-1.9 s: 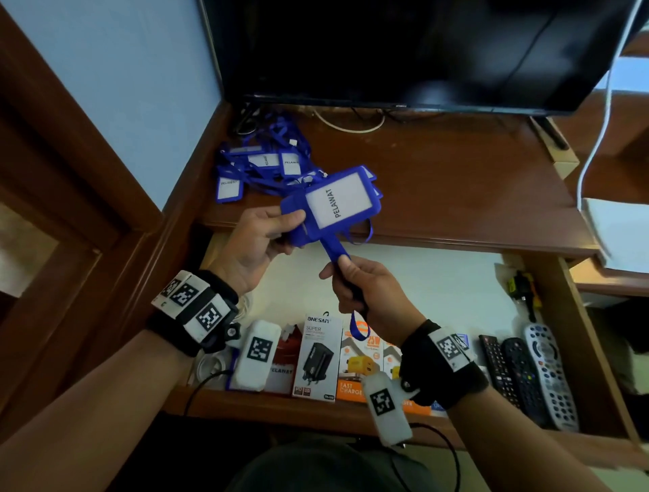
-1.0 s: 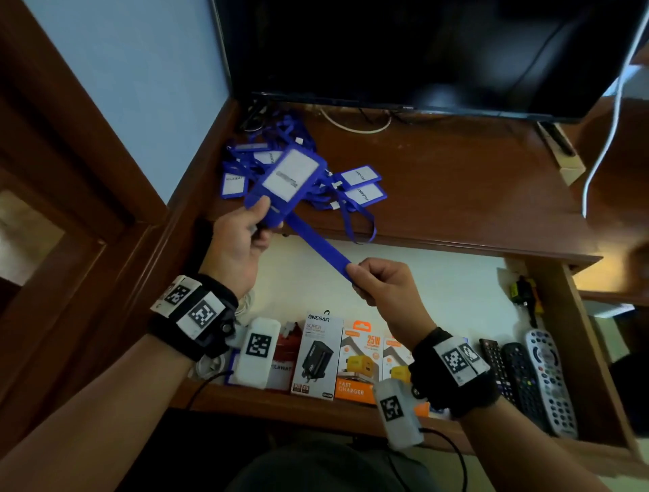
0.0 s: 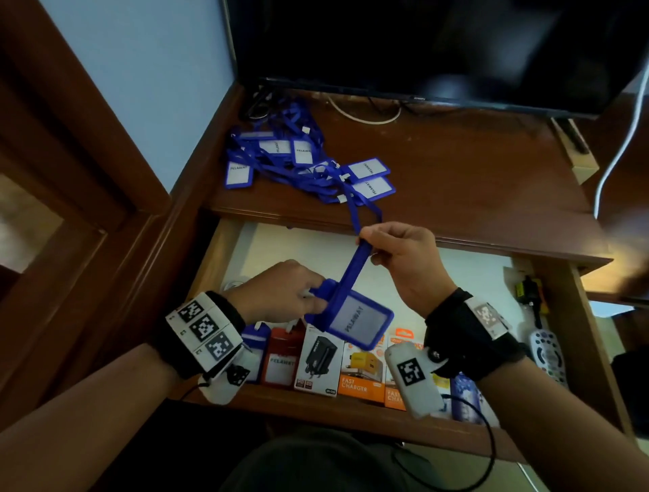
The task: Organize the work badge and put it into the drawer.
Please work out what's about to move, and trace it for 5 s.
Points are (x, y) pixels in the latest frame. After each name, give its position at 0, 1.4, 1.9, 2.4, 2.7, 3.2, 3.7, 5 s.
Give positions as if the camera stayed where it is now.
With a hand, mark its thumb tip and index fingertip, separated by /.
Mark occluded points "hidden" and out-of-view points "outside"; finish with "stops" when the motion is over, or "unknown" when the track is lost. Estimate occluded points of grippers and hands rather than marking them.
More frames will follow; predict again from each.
blue badge holder with lanyard: (352, 315) (393, 230) (298, 269) (248, 318) (251, 343) (266, 355) (249, 340) (249, 340)
left hand: (326, 303)/(323, 305) (326, 256)/(335, 238) (274, 285)/(272, 286) (259, 303)/(253, 308) (259, 324)/(256, 323) (266, 322)/(270, 303) (348, 215)/(350, 172) (333, 76)/(330, 74)
right hand: (364, 233)/(362, 239) (345, 247)/(343, 245) (371, 217)/(371, 220) (354, 234)/(373, 210) (373, 232)/(374, 223) (380, 236)/(380, 232) (375, 201)/(378, 205) (637, 154)/(620, 153)

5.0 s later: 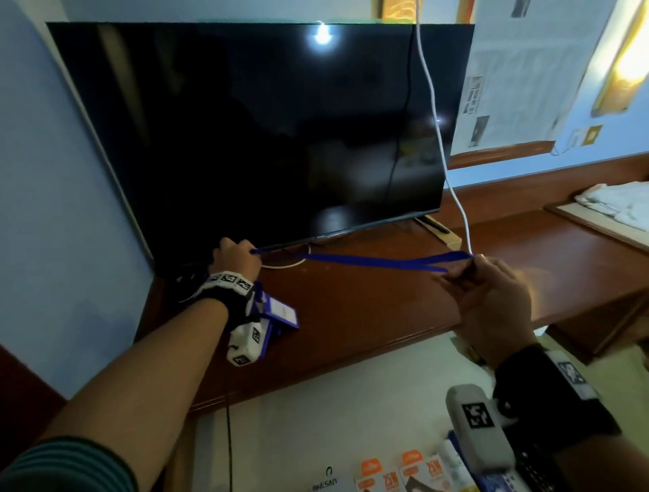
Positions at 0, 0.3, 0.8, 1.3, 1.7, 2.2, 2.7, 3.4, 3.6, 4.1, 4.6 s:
blue badge holder with lanyard: hidden (260, 292) (273, 306) (293, 312) (294, 303) (380, 291) (381, 346) (350, 384) (357, 388) (366, 431) (383, 431)
left hand: (252, 254)/(248, 252) (257, 252)/(258, 250) (284, 257)/(281, 268) (284, 269)/(293, 285) (291, 292)/(293, 303) (234, 284)/(225, 295) (323, 319)/(322, 322) (374, 412)/(361, 377) (380, 387)/(385, 384) (375, 405)/(375, 391) (393, 404)/(388, 413)
right hand: (478, 258)/(470, 262) (518, 235)/(509, 235) (458, 287)/(455, 281) (322, 311)/(327, 287) (296, 320)/(295, 321) (383, 276)/(381, 284) (383, 328)/(378, 325) (374, 359)/(373, 386) (369, 358)/(370, 359) (382, 376)/(386, 391) (371, 389)/(392, 408)

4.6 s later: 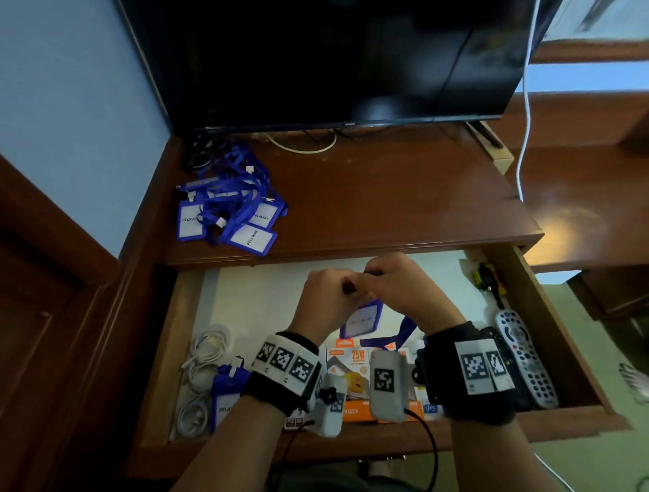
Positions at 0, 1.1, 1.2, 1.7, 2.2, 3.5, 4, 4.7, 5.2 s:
blue badge holder with lanyard: (362, 319) (362, 275) (368, 276) (367, 285) (313, 237) (329, 308) (316, 249) (338, 315) (257, 307)
left hand: (371, 293)/(363, 299) (320, 250)/(321, 257) (334, 256)/(327, 255) (350, 289)/(349, 292) (294, 249)/(297, 245) (314, 298)/(317, 285) (297, 262)/(303, 256) (320, 301)/(326, 296) (262, 295)/(273, 281)
right hand: (350, 273)/(366, 294) (366, 267)/(368, 275) (371, 268)/(373, 275) (367, 273)/(372, 276) (332, 274)/(333, 292) (357, 283)/(356, 304) (311, 291)/(323, 315) (336, 269)/(346, 293) (248, 294)/(270, 304)

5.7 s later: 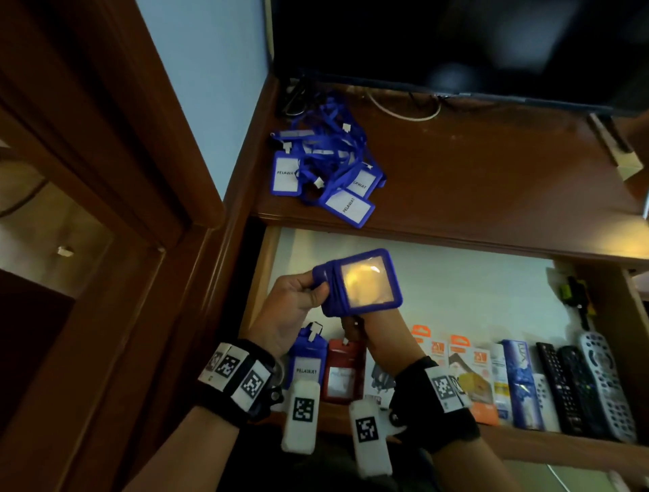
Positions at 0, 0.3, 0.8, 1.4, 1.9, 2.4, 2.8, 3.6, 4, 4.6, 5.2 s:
blue badge holder with lanyard: (358, 283) (344, 299) (341, 367) (342, 372) stops
blue badge holder with lanyard: (348, 207) (348, 207) (348, 207) (351, 206) (400, 233) (527, 249) (557, 295) (455, 301) (466, 304) (433, 274) (424, 283)
left hand: (333, 286)/(340, 272) (320, 296)/(323, 295) (344, 342)/(332, 342) (354, 337)/(352, 321) (395, 211)/(390, 234) (368, 141)/(374, 144) (375, 164)/(372, 168) (447, 283)/(448, 276) (475, 286)/(473, 279) (429, 264)/(419, 245) (416, 261)/(383, 243)
right hand: (350, 299)/(354, 312) (382, 286)/(378, 293) (348, 230)/(351, 196) (360, 228)/(361, 217) (405, 245)/(403, 236) (526, 268)/(529, 258) (559, 311)/(558, 303) (472, 337)/(465, 308) (498, 276)/(490, 263) (472, 275)/(445, 275) (453, 297)/(450, 311)

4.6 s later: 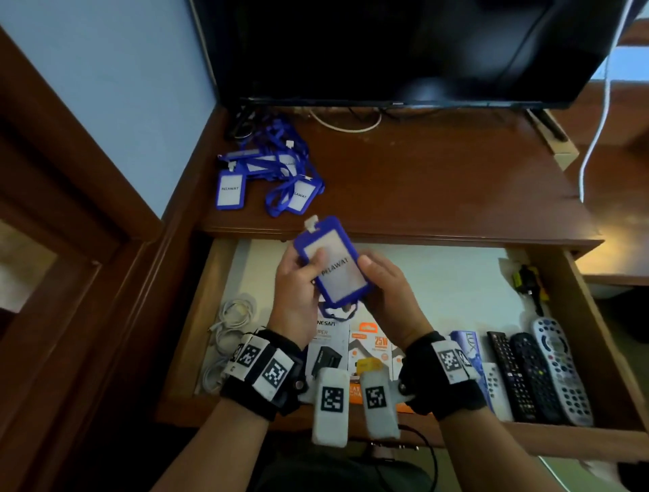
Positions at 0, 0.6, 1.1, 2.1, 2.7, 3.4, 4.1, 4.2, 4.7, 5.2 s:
blue badge holder with lanyard: (333, 262) (329, 272) (327, 274) (278, 260) (224, 257) (214, 205) (273, 199) (299, 227) (347, 300) (335, 181)
left hand: (325, 252)/(321, 236) (312, 250)/(295, 239) (317, 266)/(317, 261) (255, 262)/(244, 270) (206, 277)/(211, 283) (203, 232)/(210, 231) (257, 210)/(247, 218) (281, 229)/(269, 238) (320, 284)/(323, 284) (307, 206)/(318, 200)
right hand: (355, 257)/(345, 262) (351, 281)/(354, 296) (348, 279)/(351, 291) (310, 272)/(320, 264) (311, 324)/(316, 329) (324, 285)/(330, 301) (336, 246)/(341, 274) (339, 216)/(336, 242) (363, 229)/(359, 247) (352, 242)/(358, 260)

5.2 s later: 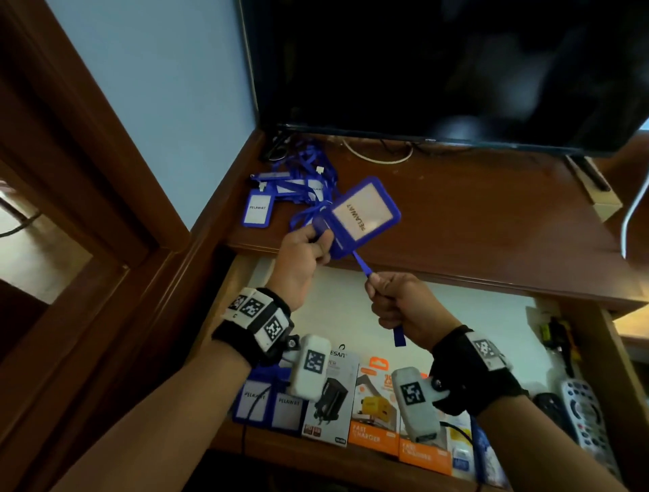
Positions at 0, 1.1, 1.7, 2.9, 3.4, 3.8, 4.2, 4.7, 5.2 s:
blue badge holder with lanyard: (359, 215) (342, 323) (301, 267) (253, 388) (258, 397) stops
blue badge holder with lanyard: (258, 208) (258, 208) (258, 208) (258, 208) (272, 206) (299, 235) (345, 256) (398, 278) (353, 288)
tangled bunch of blue badges and lanyards: (302, 181) (302, 181) (302, 181) (302, 181) (302, 181) (302, 181) (302, 181) (302, 181) (337, 211)
left hand: (329, 235)/(341, 231) (310, 316)/(324, 304) (302, 285)/(304, 275) (250, 359)/(243, 365) (259, 364)/(263, 363) (286, 331)/(288, 320) (336, 238)/(340, 241) (410, 266)/(414, 251) (357, 282)/(374, 272)
right hand: (371, 276)/(375, 295) (329, 296)/(334, 312) (312, 298)/(316, 307) (240, 219)/(280, 214) (279, 215)/(284, 223) (309, 245)/(305, 250) (358, 270)/(355, 284) (454, 232)/(421, 237) (467, 211)/(441, 206)

